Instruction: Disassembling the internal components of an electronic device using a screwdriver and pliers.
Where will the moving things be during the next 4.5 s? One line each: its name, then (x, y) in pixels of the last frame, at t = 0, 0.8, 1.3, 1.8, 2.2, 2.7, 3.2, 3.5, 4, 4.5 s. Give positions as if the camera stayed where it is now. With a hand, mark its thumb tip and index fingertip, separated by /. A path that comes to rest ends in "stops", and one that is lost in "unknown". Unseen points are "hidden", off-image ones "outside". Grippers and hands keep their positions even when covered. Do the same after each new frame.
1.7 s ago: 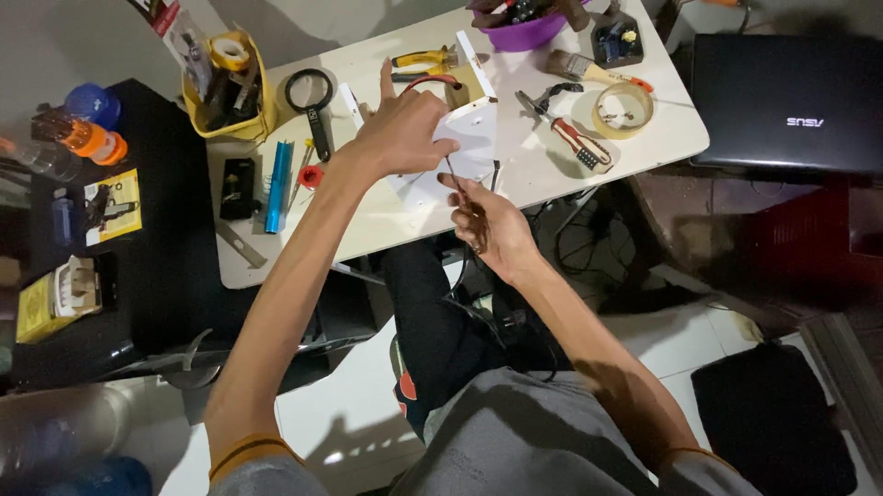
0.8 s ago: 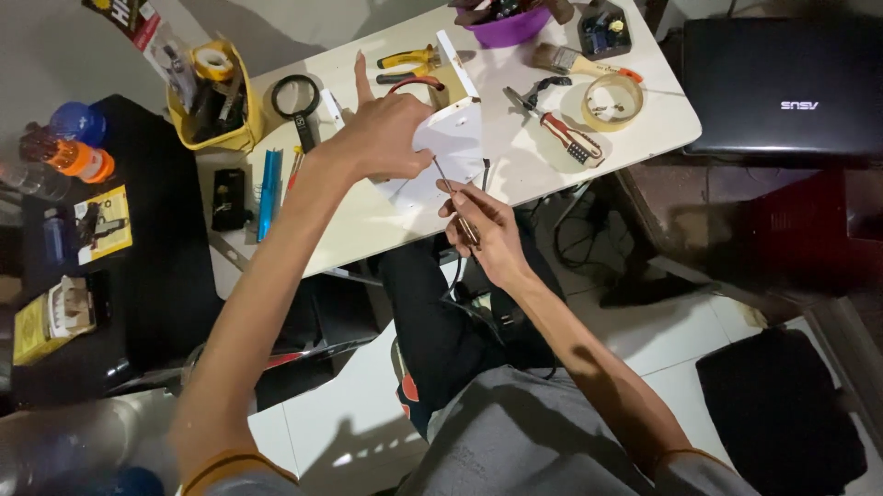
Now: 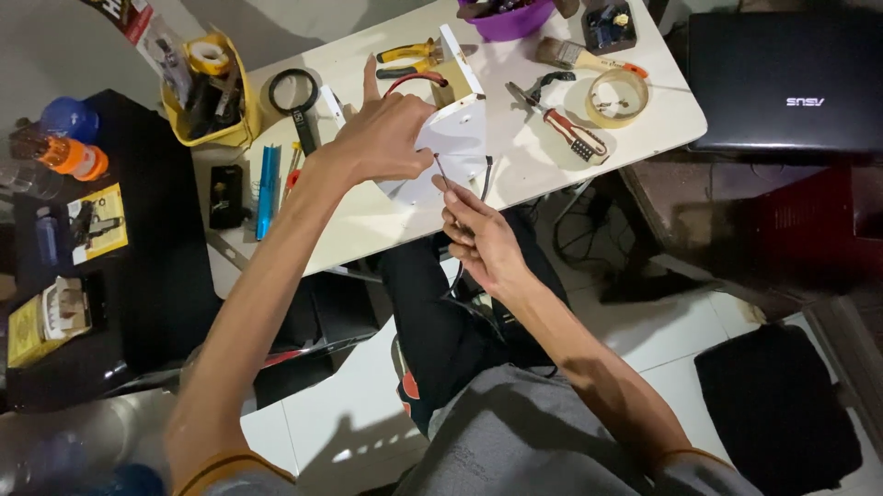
small red-handled screwdriver: (454, 200) (451, 207) (457, 206) (460, 199) (470, 166) (463, 180) (466, 181) (466, 199) stops
left hand: (414, 150)/(402, 138) (416, 154)/(403, 143) (414, 149)/(402, 137) (422, 157)/(432, 137) (430, 156)/(429, 132) (439, 154)/(429, 148) (429, 150)/(408, 149) (424, 156)/(406, 145) (426, 157)/(409, 146) (432, 162)/(440, 137)
right hand: (449, 198)/(436, 177) (447, 196)/(426, 193) (458, 192)/(431, 187) (451, 201)/(446, 185) (436, 168)/(446, 164) (443, 154)/(446, 164) (445, 166)/(449, 164) (463, 216)/(469, 176) (462, 210)/(456, 178) (463, 212)/(458, 184)

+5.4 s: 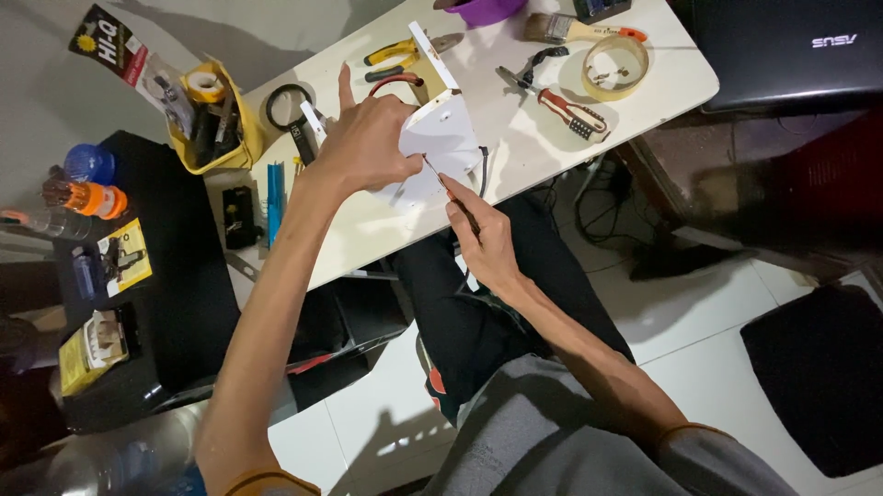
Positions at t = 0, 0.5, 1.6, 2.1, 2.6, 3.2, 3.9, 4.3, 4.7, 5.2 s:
left hand: (418, 157)/(393, 150) (421, 161)/(422, 135) (412, 154)/(390, 144) (414, 155)/(398, 150) (406, 155)/(388, 139) (403, 155)/(390, 143) (414, 156)/(399, 153) (417, 156)/(396, 150) (417, 154)/(392, 145) (418, 151)/(394, 142)
right hand: (452, 206)/(442, 178) (453, 206)/(442, 178) (436, 199)/(424, 177) (444, 197)/(426, 190) (446, 194)/(426, 201) (452, 189)/(427, 181) (453, 198)/(436, 180) (454, 200)/(436, 182) (455, 187)/(424, 186) (463, 186)/(430, 172)

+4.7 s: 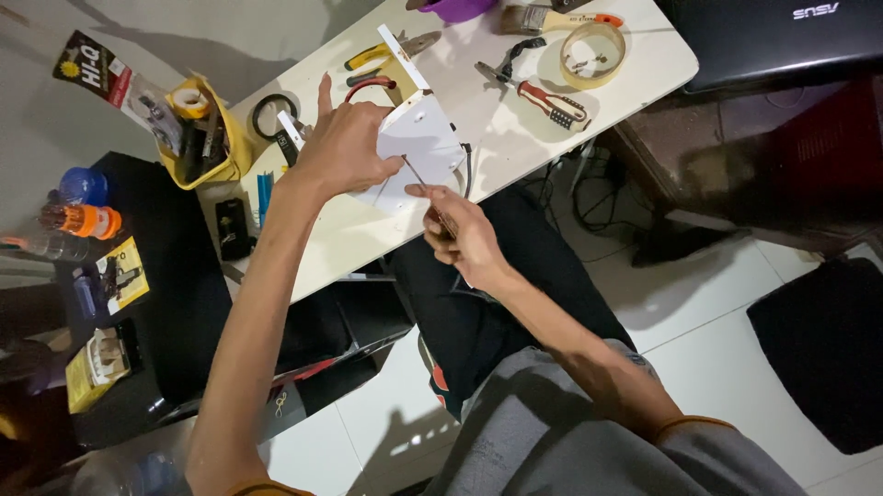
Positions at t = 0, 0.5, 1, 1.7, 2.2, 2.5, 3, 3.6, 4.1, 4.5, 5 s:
small red-handled screwdriver: (432, 201) (432, 192) (431, 195) (436, 185) (434, 192) (431, 187) (427, 181) (434, 196) stops
right hand: (435, 188)/(406, 190) (444, 187)/(410, 176) (423, 202)/(411, 181) (433, 190)/(417, 164) (440, 190)/(413, 177) (440, 184)/(410, 173) (446, 213)/(416, 165) (430, 207)/(424, 170) (431, 204)/(419, 172) (429, 198)/(413, 173) (440, 185)/(413, 169)

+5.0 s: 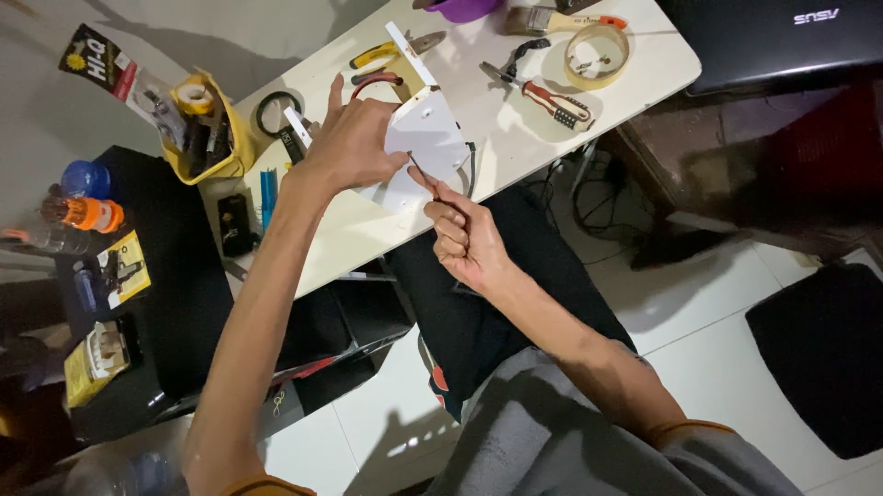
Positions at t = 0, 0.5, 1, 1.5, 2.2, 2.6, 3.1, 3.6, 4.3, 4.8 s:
small red-handled screwdriver: (435, 192) (423, 173) (438, 190) (436, 180) (439, 191) stops
right hand: (443, 186)/(416, 169) (435, 209)/(422, 161) (441, 186)/(417, 178) (440, 181)/(418, 169) (438, 195)/(418, 174) (436, 194)/(417, 173) (436, 195)/(419, 172) (438, 196)/(421, 172) (434, 193)/(414, 174) (438, 188)/(415, 176)

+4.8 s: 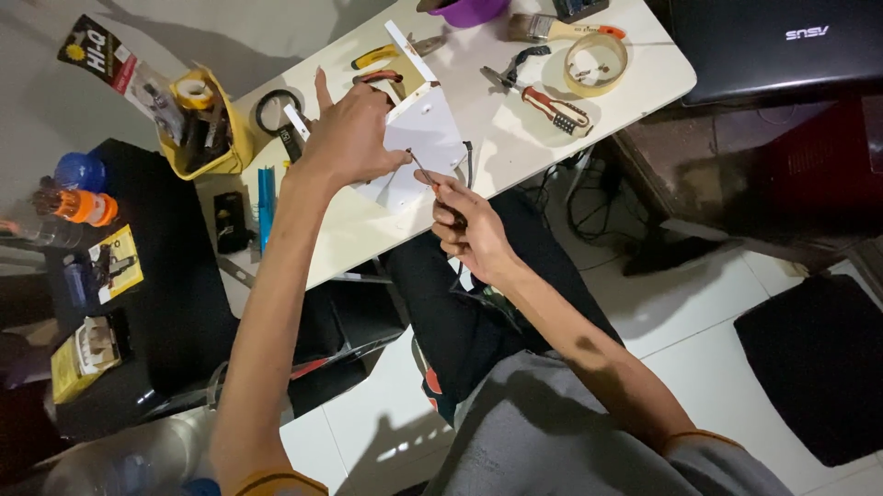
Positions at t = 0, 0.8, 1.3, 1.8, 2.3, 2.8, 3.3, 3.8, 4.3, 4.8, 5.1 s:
right hand: (440, 187)/(417, 175) (437, 190)/(416, 174) (437, 189)/(416, 172) (436, 191)/(418, 173) (437, 196)/(424, 170) (439, 185)/(417, 174) (444, 183)/(453, 190) (433, 195)/(422, 164) (445, 194)/(428, 172) (442, 193)/(425, 174) (440, 186)/(418, 184)

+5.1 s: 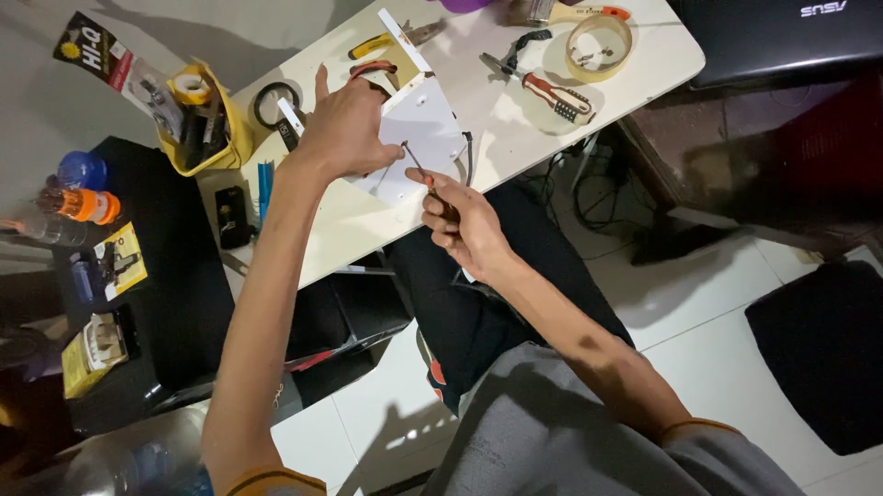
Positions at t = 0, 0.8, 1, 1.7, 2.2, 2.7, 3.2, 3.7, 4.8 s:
small red-handled screwdriver: (430, 183) (434, 180) (441, 172) (429, 167) (438, 138) (443, 133) (426, 133) (439, 123) (431, 184)
left hand: (395, 152)/(366, 140) (396, 157)/(367, 137) (387, 159)/(362, 140) (382, 162)/(359, 155) (379, 157)/(353, 151) (387, 154)/(355, 149) (373, 155)/(354, 146) (387, 154)/(377, 139) (365, 153)/(350, 142)
right hand: (436, 180)/(413, 179) (429, 187)/(412, 175) (436, 180)/(431, 181) (409, 149)/(408, 147) (399, 140)/(437, 168) (404, 145)/(403, 148) (409, 147)/(435, 154) (396, 147)/(400, 153) (428, 198)/(420, 159)

